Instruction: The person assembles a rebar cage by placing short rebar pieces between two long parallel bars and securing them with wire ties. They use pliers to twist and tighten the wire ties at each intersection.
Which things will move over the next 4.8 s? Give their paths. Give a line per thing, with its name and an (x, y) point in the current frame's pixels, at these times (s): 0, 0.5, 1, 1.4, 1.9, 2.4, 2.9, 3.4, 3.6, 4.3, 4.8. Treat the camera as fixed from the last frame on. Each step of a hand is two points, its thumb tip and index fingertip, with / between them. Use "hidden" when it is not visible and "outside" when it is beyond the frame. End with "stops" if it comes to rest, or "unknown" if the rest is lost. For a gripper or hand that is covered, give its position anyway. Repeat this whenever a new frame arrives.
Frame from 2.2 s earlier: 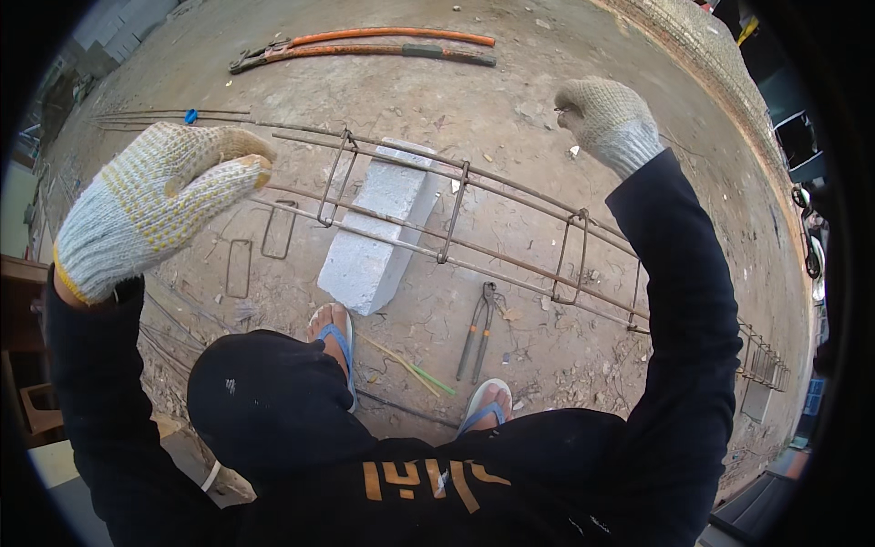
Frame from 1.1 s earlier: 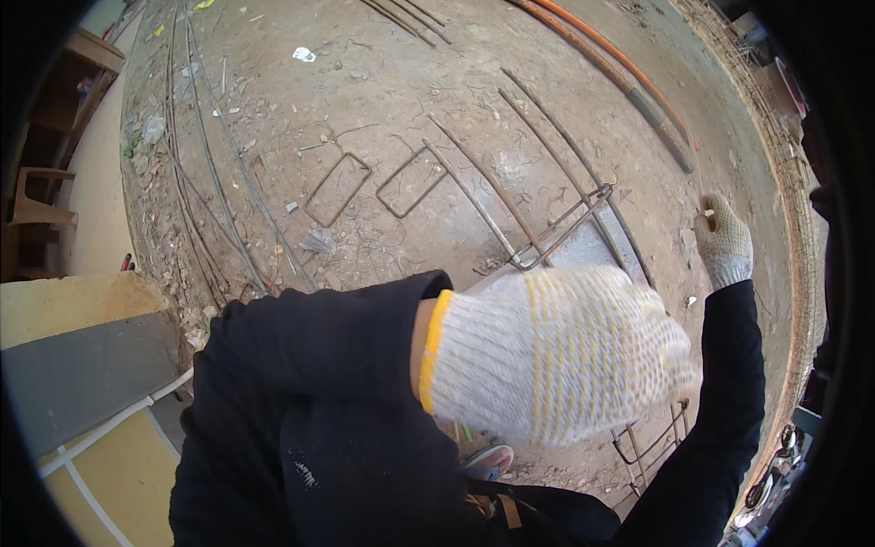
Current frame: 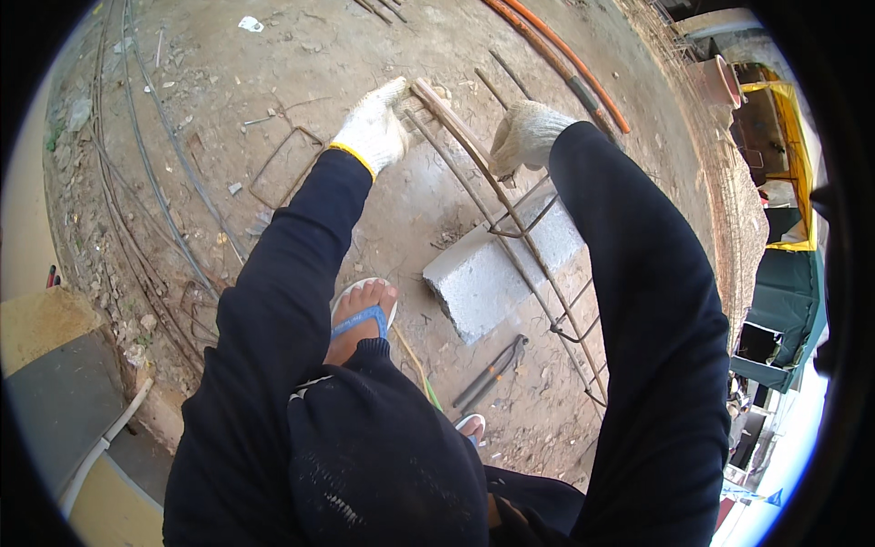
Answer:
thin wooden measuring stick: (453, 119) (456, 130) (454, 128) (468, 155) (472, 158) (470, 161) (472, 153) (407, 50) hidden hidden hidden
long rusty rebar rod: (552, 280) (552, 280) (552, 280) (552, 280) (552, 280) (550, 280) (551, 279) (544, 271) (537, 267) (531, 263) (540, 282)
left hand: (406, 79)/(426, 81) (423, 100)/(427, 86) (405, 120)/(421, 82) (424, 123)/(433, 108) (400, 131)/(434, 103) (402, 125)/(431, 107) (414, 127)/(433, 98) (338, 52)/(346, 22) (312, 62)/(313, 54) (396, 121)/(401, 110) (410, 119)/(412, 107)
right hand: (505, 172)/(503, 162) (498, 171)/(497, 160) (501, 178)/(502, 170) (510, 206)/(513, 198) (572, 216)/(577, 205) (510, 243)/(531, 212) (523, 241)/(529, 236) (522, 244)/(526, 236) (516, 242)/(517, 232) (512, 235)/(510, 230) (523, 237)/(520, 231)

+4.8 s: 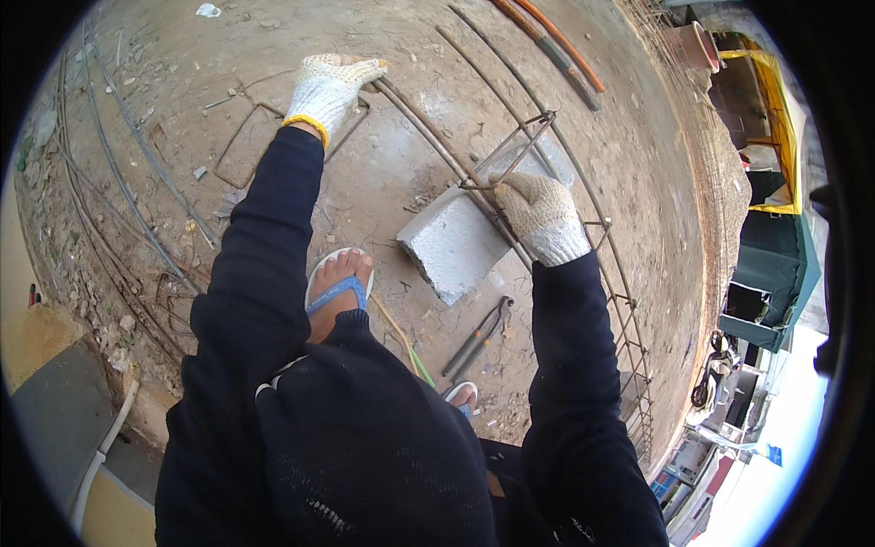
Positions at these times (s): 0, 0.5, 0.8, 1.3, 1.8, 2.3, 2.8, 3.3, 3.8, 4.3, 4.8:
thin wooden measuring stick: hidden hidden hidden hidden (337, 142) (384, 141) (368, 110) (380, 102) (381, 100) (412, 125) (410, 119)
left hand: (372, 81)/(373, 70) (388, 66)/(377, 68) (370, 74)/(366, 69) (364, 84)/(358, 79) (331, 83)/(334, 57) (370, 163)/(382, 132) (380, 159)/(385, 151) (373, 157)/(376, 139) (390, 132)/(380, 124) (427, 145)/(428, 148) (421, 128)/(418, 129)
right hand: (499, 191)/(495, 186) (483, 200)/(486, 191) (484, 194)/(483, 192) (494, 193)/(488, 185) (492, 190)/(490, 186) (490, 191)/(487, 187) stops

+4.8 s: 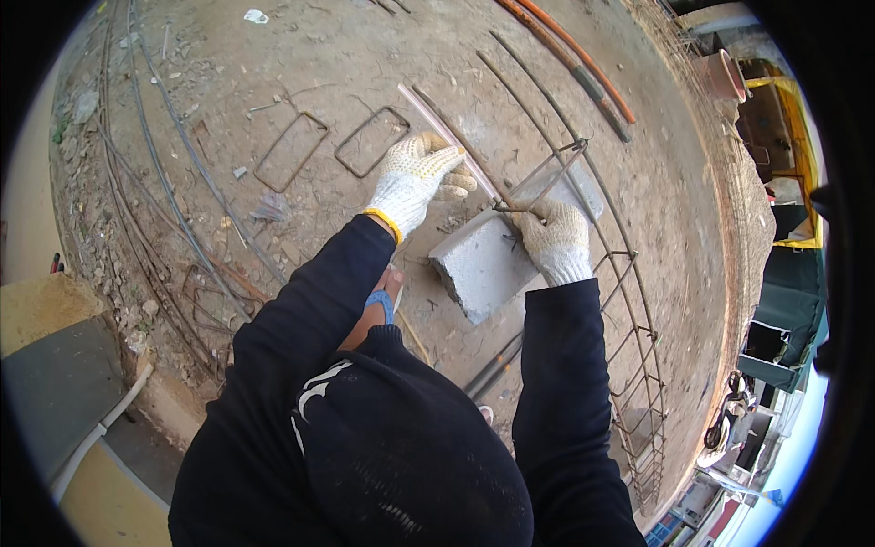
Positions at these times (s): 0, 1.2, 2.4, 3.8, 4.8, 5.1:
thin wooden measuring stick: (450, 139) (455, 145) (461, 141) (336, 89) stops
left hand: (460, 149)/(457, 151) (461, 158)/(462, 163) (475, 152)/(463, 165) (496, 213)/(486, 168) (508, 222)/(514, 188) (508, 219)/(520, 180)

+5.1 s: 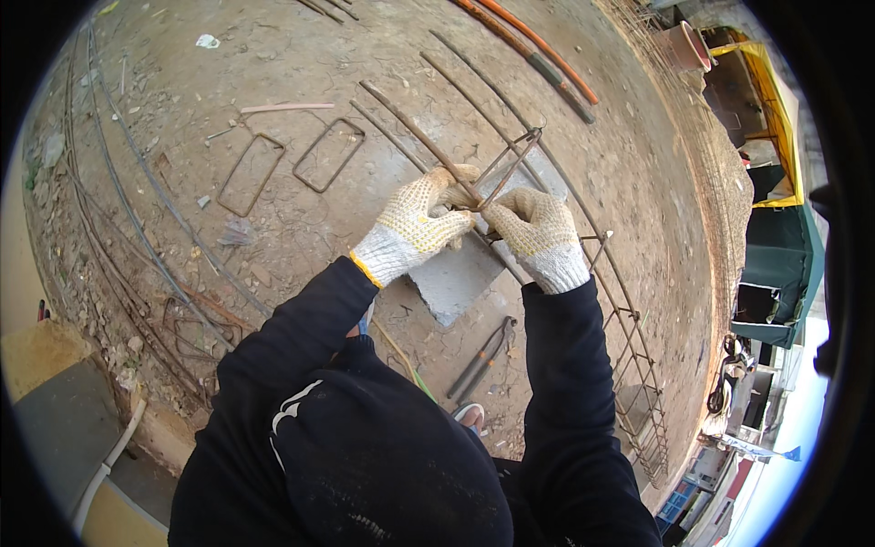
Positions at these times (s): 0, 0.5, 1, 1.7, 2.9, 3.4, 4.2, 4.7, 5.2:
long rusty rebar rod: (522, 252) (521, 249) (491, 235) (573, 365) (550, 312) (523, 285) (523, 285) (529, 292) (535, 287)
left hand: (467, 218)/(475, 176) (452, 173)/(456, 163) (436, 169)/(430, 159) (419, 157)/(405, 146) (459, 198)/(450, 189) (437, 183)/(428, 195) (371, 118)/(351, 97) (359, 103)/(353, 103) (364, 94)/(354, 95)
right hand: (486, 209)/(493, 217) (486, 208)/(498, 216) (526, 238)/(552, 234) (529, 437)/(538, 419) (559, 347)/(566, 347) (567, 346)/(570, 341) (560, 339)/(565, 338) (562, 339)/(564, 339) (567, 338)/(568, 339)

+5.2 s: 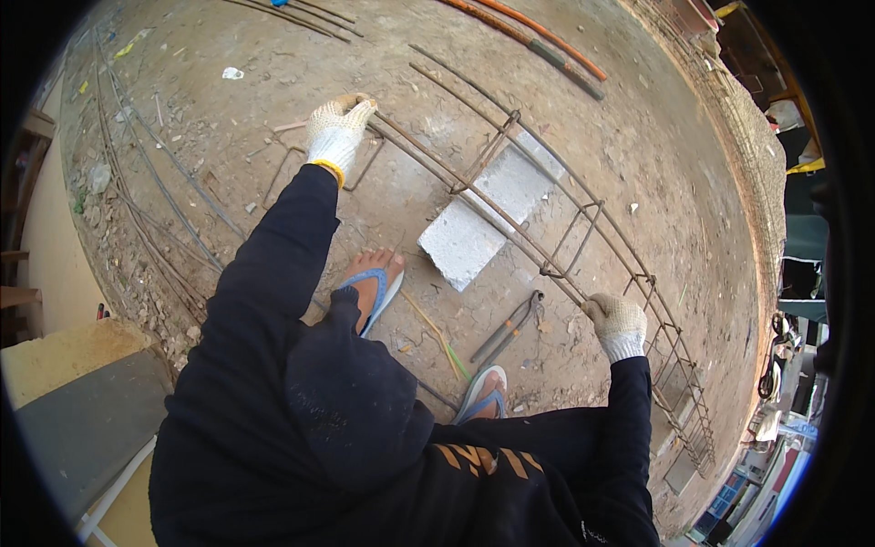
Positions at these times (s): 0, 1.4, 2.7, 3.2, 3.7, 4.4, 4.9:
long rusty rebar rod: (543, 253) (549, 257) (584, 313) (555, 270) (561, 277) (569, 285) (564, 277)
thin tie wire: hidden hidden hidden hidden (499, 273) (501, 267) (478, 280)
left hand: (371, 104)/(365, 106) (471, 189)/(459, 177) (471, 185)/(465, 178) (469, 188)/(469, 182) (473, 184)/(460, 177) (473, 186)/(464, 166) (466, 192)/(460, 174)
right hand: (587, 304)/(590, 306) (595, 310)/(597, 311) (511, 249)/(506, 222) (487, 293)/(481, 259) (482, 285)/(517, 240) (487, 266)/(512, 246) (452, 258)/(457, 236)

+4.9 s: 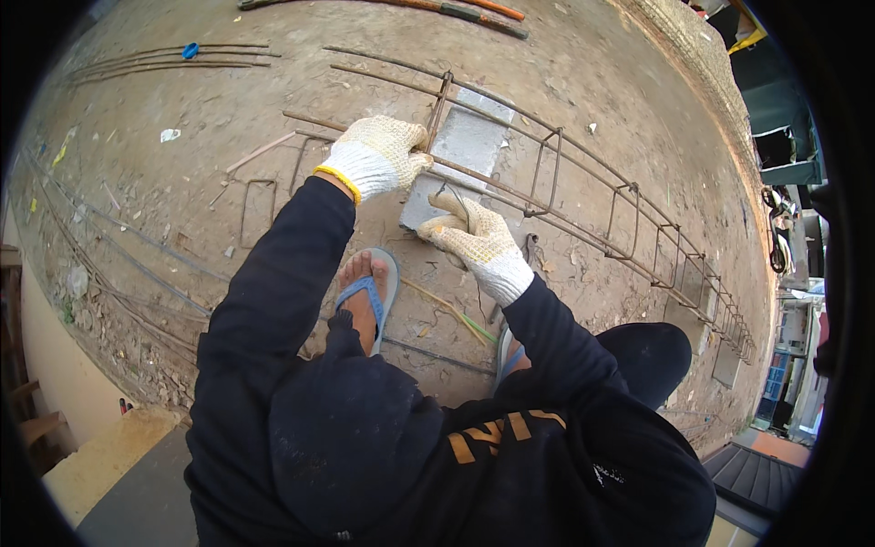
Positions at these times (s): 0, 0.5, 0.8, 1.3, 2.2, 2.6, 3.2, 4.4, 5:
long rusty rebar rod: (550, 208) (549, 208) (549, 211) (563, 219) (571, 227) (559, 216) (549, 211) stops
thin tie wire: (469, 239) (471, 262) (473, 212) (426, 207) (427, 254) (416, 259) (393, 231) (404, 201) (404, 199)
left hand: (427, 161)/(416, 147) (429, 158)/(417, 144) (440, 171)/(411, 147) (440, 182)/(401, 149) (408, 160)/(399, 147) (423, 160)/(409, 146) (420, 120)/(411, 112) (413, 118)/(405, 115) (431, 162)/(406, 143)
right hand: (437, 226)/(433, 206) (469, 212)/(450, 215) (464, 214)/(456, 221) (432, 231)/(429, 219) (429, 301)/(421, 286) (427, 302)/(423, 289) (391, 261)/(385, 269) (394, 219)/(383, 226) (397, 216)/(388, 220)

